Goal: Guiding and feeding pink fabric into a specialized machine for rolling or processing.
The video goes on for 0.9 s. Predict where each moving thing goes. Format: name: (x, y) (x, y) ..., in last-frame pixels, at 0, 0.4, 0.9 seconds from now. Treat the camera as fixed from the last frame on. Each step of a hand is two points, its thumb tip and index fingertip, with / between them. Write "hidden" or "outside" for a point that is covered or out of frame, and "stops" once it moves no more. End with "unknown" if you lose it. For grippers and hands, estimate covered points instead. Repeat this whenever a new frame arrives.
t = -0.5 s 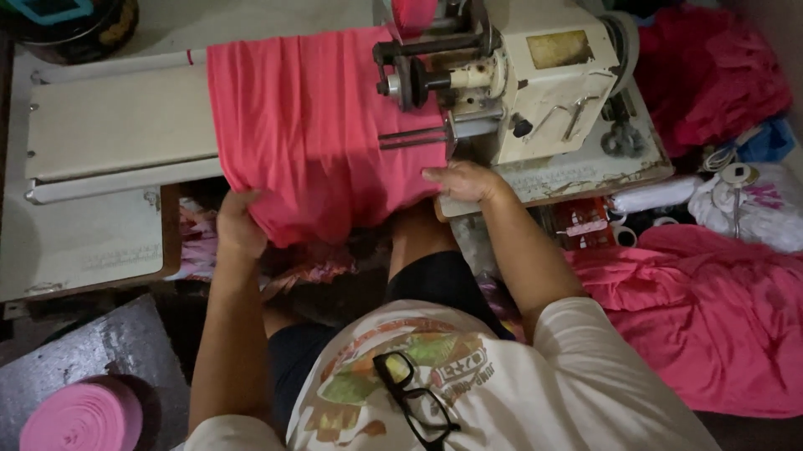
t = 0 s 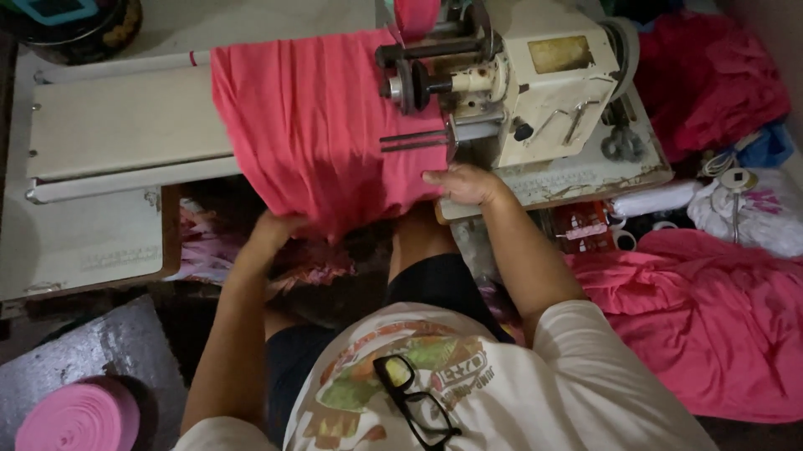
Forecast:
left hand: (313, 216)/(302, 211) (298, 210)/(285, 195) (277, 198)/(272, 194)
right hand: (428, 182)/(409, 175) (425, 180)/(406, 179) (412, 177)/(412, 192)

